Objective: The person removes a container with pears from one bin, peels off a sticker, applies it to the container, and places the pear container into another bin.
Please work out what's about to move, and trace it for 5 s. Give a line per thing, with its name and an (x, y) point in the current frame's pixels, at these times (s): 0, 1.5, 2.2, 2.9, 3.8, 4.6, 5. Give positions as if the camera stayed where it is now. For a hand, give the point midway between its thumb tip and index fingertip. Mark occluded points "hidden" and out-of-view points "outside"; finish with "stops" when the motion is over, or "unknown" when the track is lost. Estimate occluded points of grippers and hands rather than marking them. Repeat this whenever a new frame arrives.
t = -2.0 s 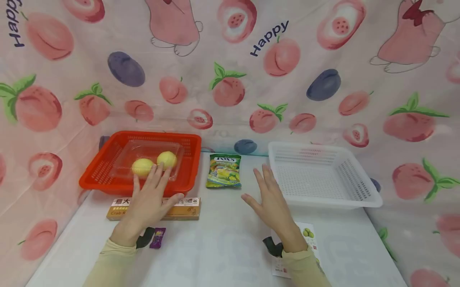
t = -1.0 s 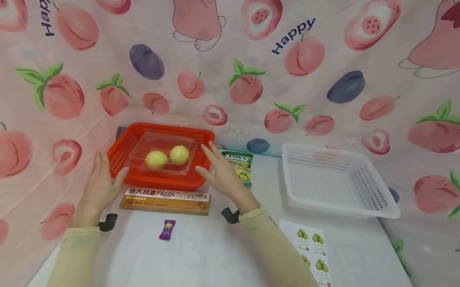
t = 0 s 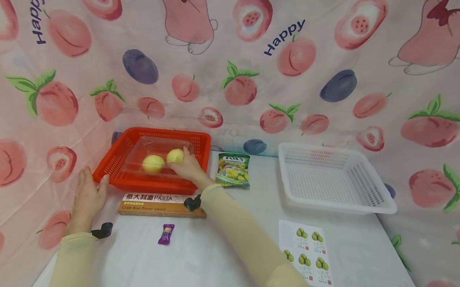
clear plastic container with two pears: (159, 158) (159, 159) (159, 158) (158, 156) (158, 145) (195, 145) (221, 159)
right hand: (178, 154) (183, 157) (185, 157) (185, 156) (192, 143) (234, 146) (260, 161)

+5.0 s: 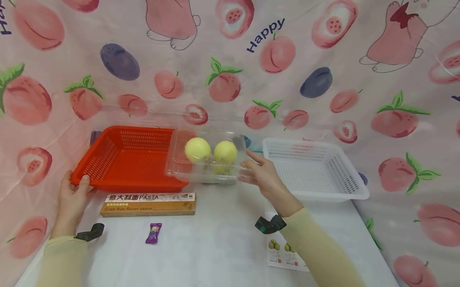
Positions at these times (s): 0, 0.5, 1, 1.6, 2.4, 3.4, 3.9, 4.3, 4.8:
clear plastic container with two pears: (208, 155) (228, 178) (230, 198) (229, 203) stops
left hand: (83, 172) (83, 171) (83, 171) (84, 171) (79, 173) (136, 181) (165, 191) (181, 199) (190, 206)
right hand: (246, 156) (264, 182) (263, 201) (262, 205) (260, 205) (289, 206) (299, 210) (297, 214) (292, 221)

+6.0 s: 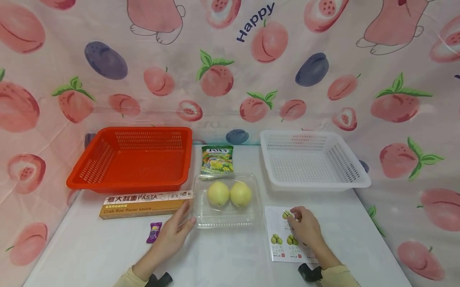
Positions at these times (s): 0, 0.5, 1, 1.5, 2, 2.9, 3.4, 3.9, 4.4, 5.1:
white pear label sticker: (287, 218) (290, 216) (292, 215) (274, 199) (245, 191) (228, 188) stops
left hand: (194, 208) (194, 208) (194, 208) (188, 197) (210, 191) (222, 188) (221, 191) unknown
right hand: (291, 214) (298, 211) (298, 208) (280, 194) (252, 184) (235, 180) (235, 182) (235, 184) (234, 185) (273, 178)

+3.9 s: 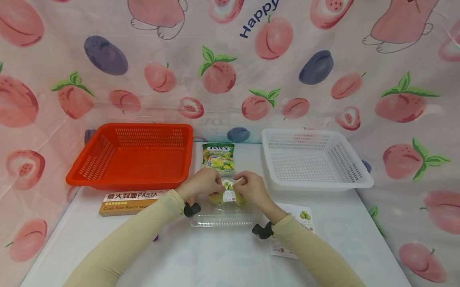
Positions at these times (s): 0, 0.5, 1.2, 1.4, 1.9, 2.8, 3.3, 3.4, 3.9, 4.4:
right hand: (236, 183) (235, 184) (274, 177) (315, 173) (375, 177) (368, 177) stops

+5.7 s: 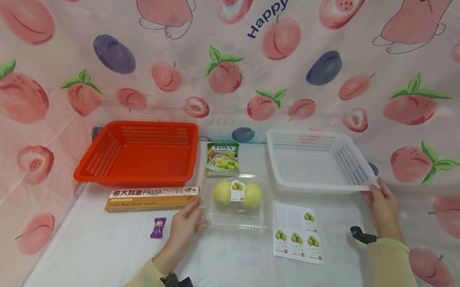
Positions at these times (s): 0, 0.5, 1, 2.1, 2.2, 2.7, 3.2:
clear plastic container with two pears: (236, 199) (243, 198) (274, 171) (313, 151) (315, 153) (314, 159) (312, 160)
white pear label sticker: (238, 191) (246, 188) (275, 160) (321, 137) (322, 140) (319, 147) (316, 151)
left hand: (203, 203) (208, 198) (233, 169) (289, 147) (291, 148) (294, 154) (293, 157)

